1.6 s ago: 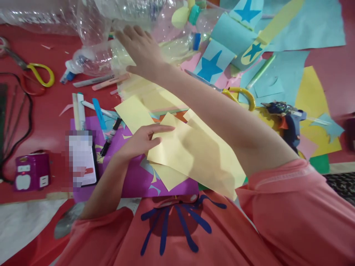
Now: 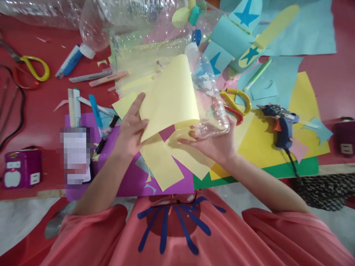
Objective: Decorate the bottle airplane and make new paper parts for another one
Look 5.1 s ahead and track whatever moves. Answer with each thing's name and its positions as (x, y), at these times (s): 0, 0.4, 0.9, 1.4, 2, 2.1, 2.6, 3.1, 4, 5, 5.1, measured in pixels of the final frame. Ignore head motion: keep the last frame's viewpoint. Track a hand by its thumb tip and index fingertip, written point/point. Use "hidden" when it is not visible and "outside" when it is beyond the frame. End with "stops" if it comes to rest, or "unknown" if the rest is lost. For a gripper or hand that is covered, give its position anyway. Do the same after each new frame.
clear plastic bottle with white cap: (207, 95) (231, 91) (316, 71) (241, 68) (195, 82) (196, 82) (197, 82) (197, 84) (195, 84) (179, 109) (180, 110)
wide pale yellow paper sheet: (173, 98) (194, 104) (216, 91) (208, 104) (202, 116) (202, 116) (202, 116) (202, 116) (202, 116) (213, 119) (214, 117)
white marker pen: (161, 66) (161, 66) (161, 66) (161, 66) (134, 121) (135, 121) hidden hidden hidden (130, 116) (130, 116)
narrow pale yellow paper strip: (154, 148) (154, 148) (154, 148) (154, 148) (143, 150) (143, 150) (141, 150) stops
left hand: (155, 116)/(149, 94) (166, 133)/(164, 103) (160, 127)/(155, 98) unknown
right hand: (226, 113)/(203, 123) (237, 99)/(209, 102) (316, 106)/(289, 97) (234, 123)/(227, 112) (202, 115)/(201, 117) (202, 115)/(200, 116) (204, 117)/(203, 120) (205, 116)/(200, 117) (205, 115)/(197, 117) (196, 125)/(187, 110) (194, 120)/(187, 114)

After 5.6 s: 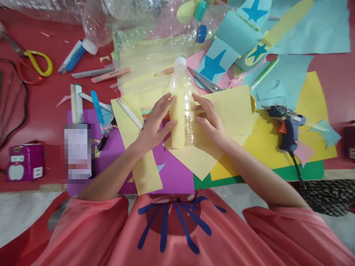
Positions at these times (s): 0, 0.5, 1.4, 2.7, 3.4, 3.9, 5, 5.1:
clear plastic bottle with white cap: (182, 103) (183, 104) (180, 103) (178, 105) (177, 101) (176, 101) (177, 94) (174, 94)
wide pale yellow paper sheet: (217, 117) (219, 115) (217, 115) (214, 118) (214, 118) (214, 118) (199, 120) (198, 118)
left hand: (177, 123)/(179, 98) (172, 120)/(179, 98) (175, 125)/(175, 96) (173, 125)/(175, 96) (171, 123)/(172, 96) (172, 122)/(180, 103) stops
right hand: (193, 117)/(189, 96) (194, 117)/(191, 95) (192, 124)/(188, 98) (187, 134)/(192, 97) (187, 132)/(190, 99) (186, 132)/(179, 114) (191, 135)/(182, 121) (191, 135)/(182, 122)

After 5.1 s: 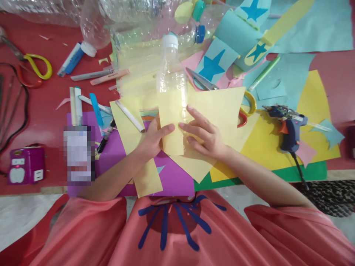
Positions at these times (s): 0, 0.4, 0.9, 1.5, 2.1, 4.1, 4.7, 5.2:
clear plastic bottle with white cap: (172, 96) (170, 102) (170, 103) (171, 105) (167, 104) (164, 103) (165, 103) (166, 100)
wide pale yellow paper sheet: (197, 120) (189, 122) (181, 123) (177, 126) (172, 125) (173, 125) (171, 126) (171, 123)
left hand: (176, 123)/(178, 106) (167, 116)/(179, 110) (168, 116)/(179, 112) (163, 115)/(174, 114) (164, 116)/(175, 115) (162, 113)/(168, 112) (170, 116)/(172, 117) (166, 113)/(173, 108)
right hand: (190, 137)/(180, 125) (184, 142)/(176, 126) (186, 141)/(180, 121) (187, 140)/(180, 117) (184, 144)/(179, 119) (209, 144)/(175, 119) (177, 156)/(181, 115) (184, 149)/(181, 111)

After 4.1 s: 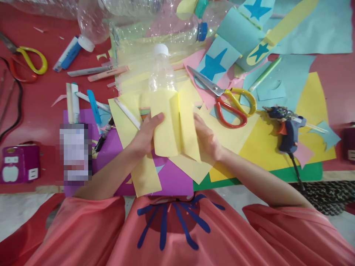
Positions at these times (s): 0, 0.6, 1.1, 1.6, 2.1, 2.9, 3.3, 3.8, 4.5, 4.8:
clear plastic bottle with white cap: (165, 102) (166, 101) (167, 99) (166, 100) (172, 98) (162, 95) (162, 97) (162, 97) (166, 96) (167, 95)
dark blue hot glue gun: (288, 126) (288, 126) (288, 126) (288, 126) (288, 126) (288, 126) (287, 125) (301, 123) (234, 96) (228, 105)
left hand: (163, 112)/(168, 111) (171, 115)/(172, 116) (167, 112)/(174, 107) unknown
right hand: (210, 144)/(175, 119) (177, 156)/(182, 114) (184, 149)/(181, 110) (180, 147)/(176, 133) (179, 146)/(180, 135) (200, 113)/(197, 110) (268, 129)/(278, 130) (288, 140)/(294, 139) (221, 111)/(220, 112) (216, 119)/(214, 120)

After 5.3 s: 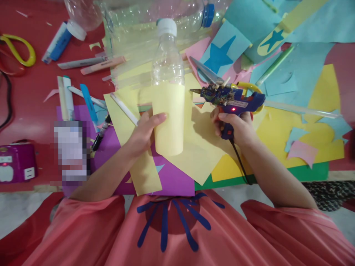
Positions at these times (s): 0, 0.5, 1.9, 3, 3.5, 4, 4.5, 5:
clear plastic bottle with white cap: (169, 89) (168, 89) (161, 84) (150, 76) (144, 73) (135, 69) (129, 64) (127, 64)
wide pale yellow paper sheet: (170, 118) (170, 119) (166, 113) (159, 105) (154, 101) (147, 96) (142, 93) (140, 92)
dark blue hot glue gun: (233, 103) (233, 104) (227, 109) (223, 114) (220, 118) (219, 120) (216, 122) (215, 123)
left hand: (165, 112)/(173, 112) (165, 111)/(172, 111) (159, 107)/(167, 109) (147, 100)/(157, 103) (142, 97)/(150, 99) (134, 92)/(143, 95) (130, 87)/(143, 86) (129, 87)/(142, 85)
right hand: (214, 117)/(216, 120) (215, 117)/(218, 123) (212, 121)/(219, 128) (209, 125)/(219, 132) (205, 128)/(219, 135) (206, 131)/(219, 136) (204, 133)/(217, 141) (205, 135)/(218, 142)

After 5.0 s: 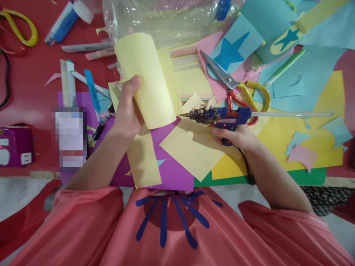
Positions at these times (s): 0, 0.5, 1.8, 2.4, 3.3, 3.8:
clear plastic bottle with white cap: (136, 49) (135, 48) (150, 58) (157, 63) (161, 67) (158, 63)
wide pale yellow paper sheet: (148, 81) (147, 80) (156, 88) (161, 94) (164, 97) (161, 93)
dark blue hot glue gun: (223, 118) (225, 118) (229, 114) (232, 112) (233, 111) (229, 115)
left hand: (136, 74)/(150, 73) (136, 74)/(150, 71) (145, 83)/(150, 84) (152, 88)/(154, 90) (157, 94)/(160, 95) (151, 88)/(155, 93)
right hand: (209, 132)/(221, 140) (210, 131)/(220, 138) (215, 129)/(226, 136) (215, 127)/(226, 133) (214, 126)/(221, 132) (212, 129)/(222, 137)

